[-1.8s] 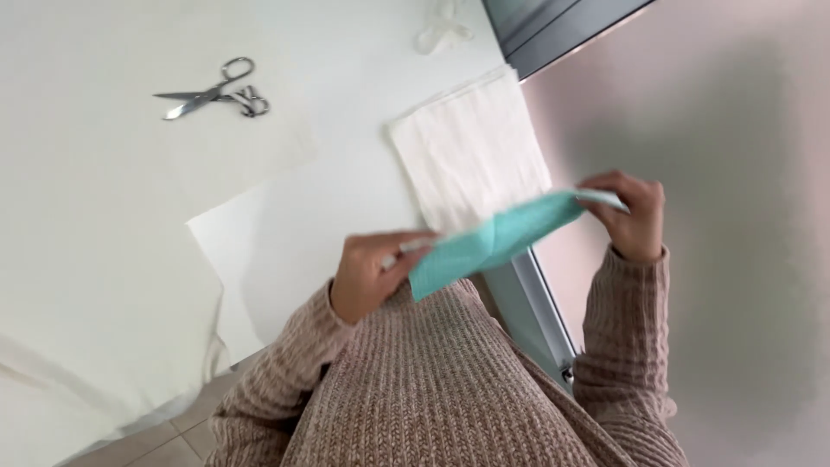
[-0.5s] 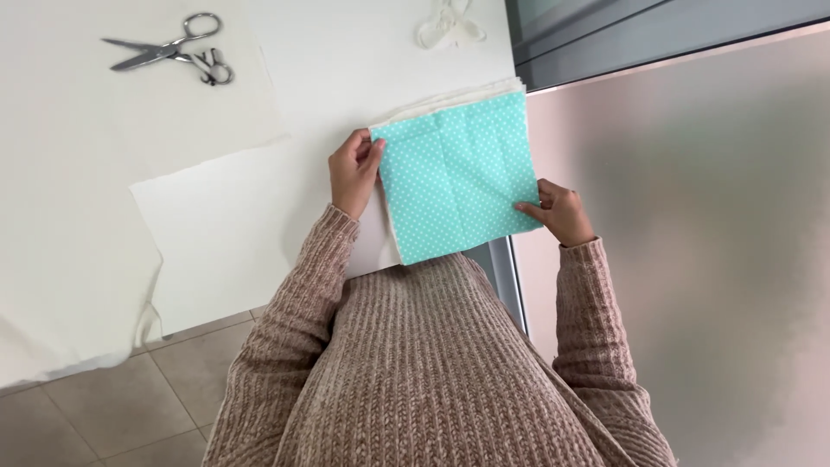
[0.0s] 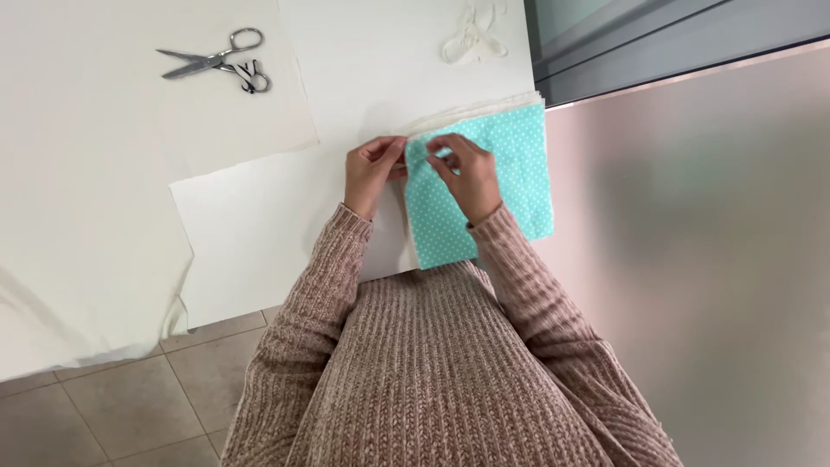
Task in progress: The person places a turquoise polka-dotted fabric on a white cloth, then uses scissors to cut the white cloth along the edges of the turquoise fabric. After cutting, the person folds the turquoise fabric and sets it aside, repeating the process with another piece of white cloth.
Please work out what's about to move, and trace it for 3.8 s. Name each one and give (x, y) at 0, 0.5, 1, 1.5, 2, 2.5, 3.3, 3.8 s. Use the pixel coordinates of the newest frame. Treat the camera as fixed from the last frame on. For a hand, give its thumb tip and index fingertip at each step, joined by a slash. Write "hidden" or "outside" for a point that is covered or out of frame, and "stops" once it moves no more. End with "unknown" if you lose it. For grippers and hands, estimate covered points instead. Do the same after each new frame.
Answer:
turquoise polka-dot fabric square: (482, 182) (488, 179) (483, 206) (507, 248) (297, 189) (238, 199) (256, 231) (296, 251)
metal scissors: (217, 61) (217, 61) (217, 61) (217, 61) (217, 61) (217, 61) (217, 61) (257, 118)
large white cloth: (110, 143) (110, 143) (110, 143) (110, 143) (110, 143) outside outside outside
left hand: (402, 143)/(406, 141) (410, 155)/(406, 138) (448, 203)/(457, 160) (429, 266)/(440, 273) (107, 212)/(104, 183) (37, 184)/(10, 151) (83, 198)/(62, 165) (246, 129)/(251, 99)
right hand: (429, 157)/(430, 143) (414, 159)/(413, 146) (459, 192)/(458, 186) (574, 225)/(559, 202) (324, 177)/(328, 157) (245, 128)/(246, 130) (285, 202)/(283, 205) (310, 235)/(305, 228)

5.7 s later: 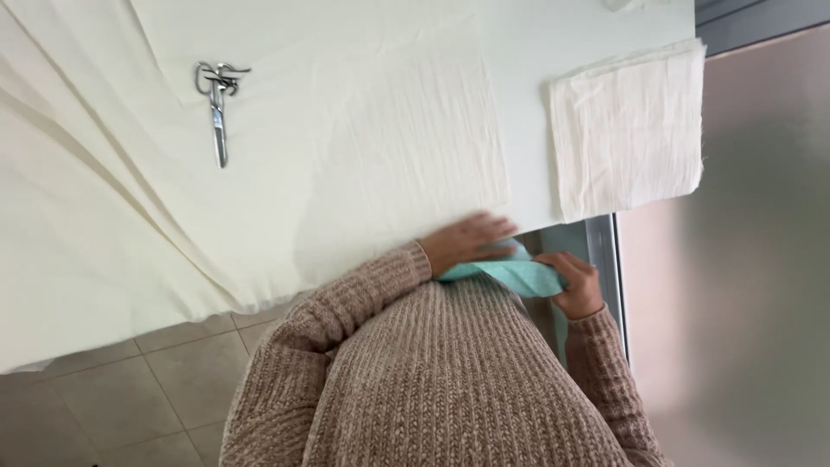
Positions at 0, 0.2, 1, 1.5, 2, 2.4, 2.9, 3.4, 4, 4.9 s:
turquoise polka-dot fabric square: (508, 272) (497, 270) (456, 212) (415, 151) (407, 140) (402, 138) (404, 143) (405, 141) (410, 140) (412, 139)
left hand: (493, 241)/(517, 238) (425, 219)/(440, 192) (392, 221)/(386, 205) (375, 164)/(347, 140) (367, 168)/(337, 130) (359, 195)/(339, 174) (362, 203)/(340, 178) (363, 202)/(340, 175) (366, 200)/(346, 176) (376, 186)/(351, 159)
right hand: (539, 270)/(534, 259) (535, 262)/(525, 254) (498, 170)/(523, 187) (465, 134)/(486, 136) (471, 134)/(484, 95) (485, 175)/(500, 146) (489, 179)/(503, 153) (489, 176)/(505, 153) (495, 173)/(508, 149) (493, 158)/(508, 136)

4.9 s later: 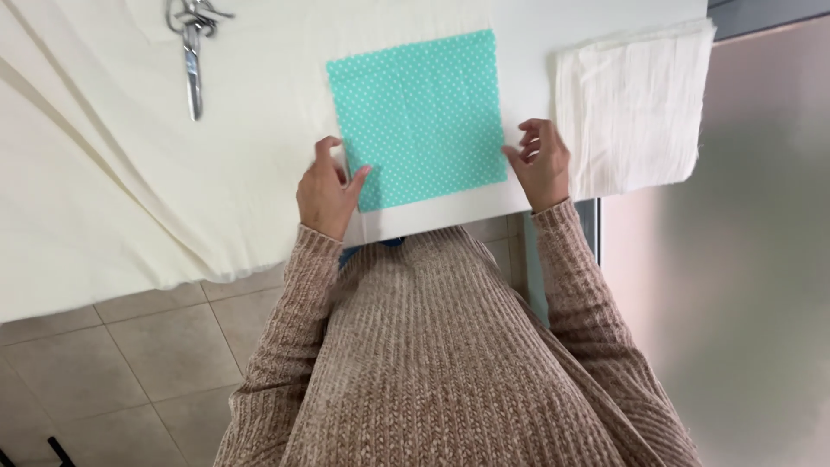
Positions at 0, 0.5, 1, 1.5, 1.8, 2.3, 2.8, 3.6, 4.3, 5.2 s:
turquoise polka-dot fabric square: (419, 121) (417, 96) stops
metal scissors: (191, 47) (191, 47) (204, 84) (228, 60) (205, 53) (362, 301) (383, 248) (371, 224) (364, 207) (339, 182)
left hand: (374, 169)/(347, 139) (442, 118)/(434, 74) (233, 94)/(193, 67) (245, 77)/(215, 71) (216, 62)/(204, 59) (394, 270)/(385, 261) (372, 212)/(368, 201) (369, 208)/(369, 206) (371, 213)/(371, 202) (366, 211)/(364, 210)
right hand: (500, 144)/(518, 121) (443, 108)/(462, 62) (468, 134)/(492, 93) (453, 199)/(457, 180) (458, 218)/(463, 201) (408, 293)/(402, 300) (412, 260)/(416, 250) (382, 249)/(394, 252) (379, 238)/(392, 252) (372, 215)/(384, 236)

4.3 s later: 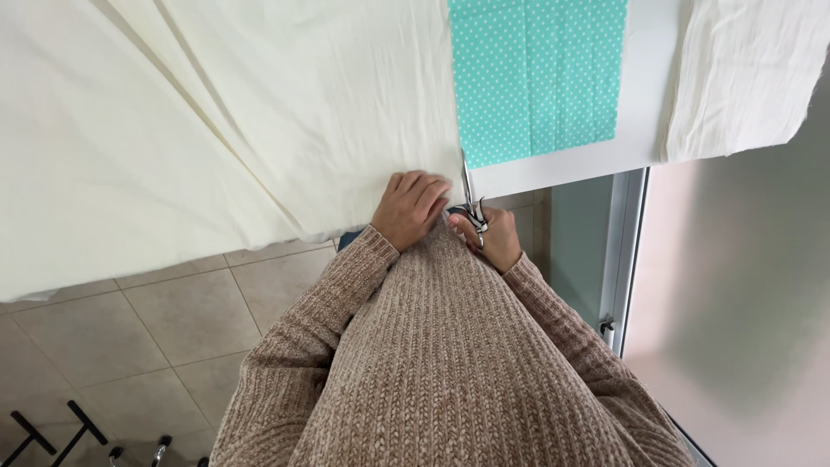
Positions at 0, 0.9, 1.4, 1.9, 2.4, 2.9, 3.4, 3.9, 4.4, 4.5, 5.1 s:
metal scissors: (469, 197) (467, 175) (466, 160) (466, 148) (466, 132) (465, 114) (466, 97) (466, 85) (466, 69) (465, 60) (467, 49)
left hand: (448, 194)/(449, 183) (445, 193)/(442, 191) (437, 199)/(440, 195) (435, 201)/(438, 200) stops
right hand: (450, 219)/(461, 234) (451, 197)/(461, 220) (451, 181)/(464, 208) (450, 168)/(463, 194) (448, 155)/(462, 178) (449, 137)/(459, 162) (451, 117)/(459, 144) (451, 106)/(460, 130) (453, 86)/(461, 114) (453, 78)/(458, 107) (453, 66)/(461, 95)

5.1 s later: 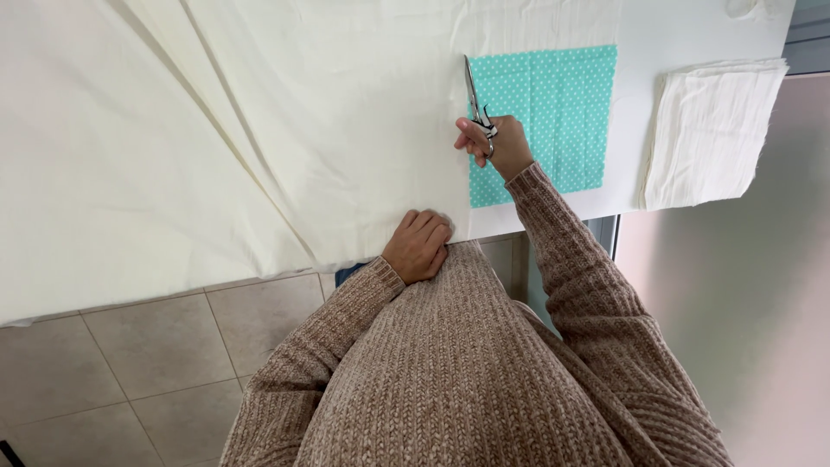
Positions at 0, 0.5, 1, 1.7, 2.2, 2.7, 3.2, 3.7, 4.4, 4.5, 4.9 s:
metal scissors: (476, 108) (590, 144) (660, 86) (657, 80) (653, 74) (646, 75) (631, 75) (615, 74) (596, 75) (592, 74) (583, 72)
left hand: (445, 235)/(446, 237) (453, 245)/(457, 239) (520, 201)/(508, 165) (531, 182)/(519, 145) (532, 179)/(521, 142) (534, 177)/(523, 140) stops
right hand: (458, 120)/(463, 144) (583, 182)/(597, 178) (681, 118)/(685, 106) (678, 113)/(681, 93) (674, 113)/(682, 90) (667, 113)/(682, 86) (649, 113)/(661, 88) (632, 114)/(645, 88) (617, 114)/(626, 92) (613, 112)/(620, 90) (607, 106)/(612, 85)

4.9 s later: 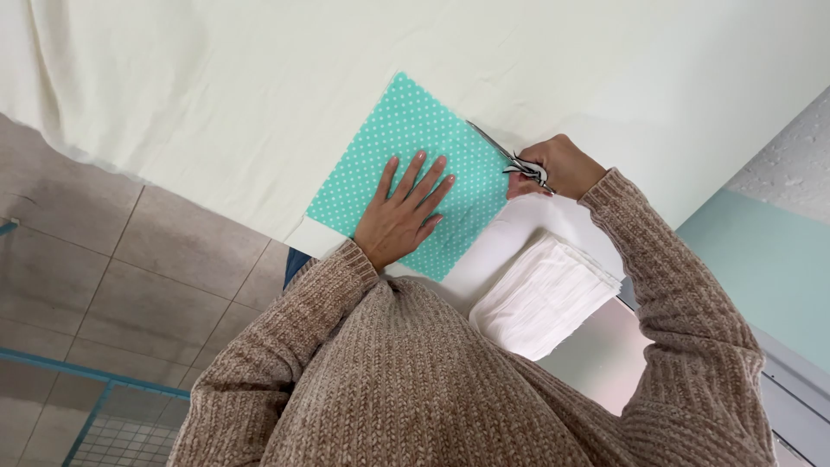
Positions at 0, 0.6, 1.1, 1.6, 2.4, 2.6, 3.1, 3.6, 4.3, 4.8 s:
turquoise polka-dot fabric square: (419, 179) (419, 179) (419, 179) (419, 179) (419, 179) (419, 179) (419, 179) (419, 179) (419, 179) (403, 199)
metal scissors: (511, 157) (505, 152) (497, 148) (492, 143) (476, 128) (475, 128) (466, 115) (455, 106) (588, 104) (583, 144)
white cloth square: hidden hidden hidden hidden hidden hidden hidden hidden (413, 206) (396, 207)
left hand: (443, 211)/(456, 174) (443, 210)/(458, 174) (444, 210)/(459, 175) (444, 163)/(448, 117) (442, 164)/(448, 116) (442, 164)/(447, 116) (442, 164)/(448, 116) (443, 165)/(449, 117) (346, 138)/(346, 103) (381, 120)/(369, 86)
right hand: (512, 193)/(522, 181) (506, 190)/(517, 181) (495, 188)/(509, 178) (490, 184)/(508, 173) (477, 172)/(497, 159) (476, 168)/(494, 159) (471, 160)/(487, 149) (461, 153)/(480, 140) (568, 127)/(588, 90) (531, 154)/(551, 127)

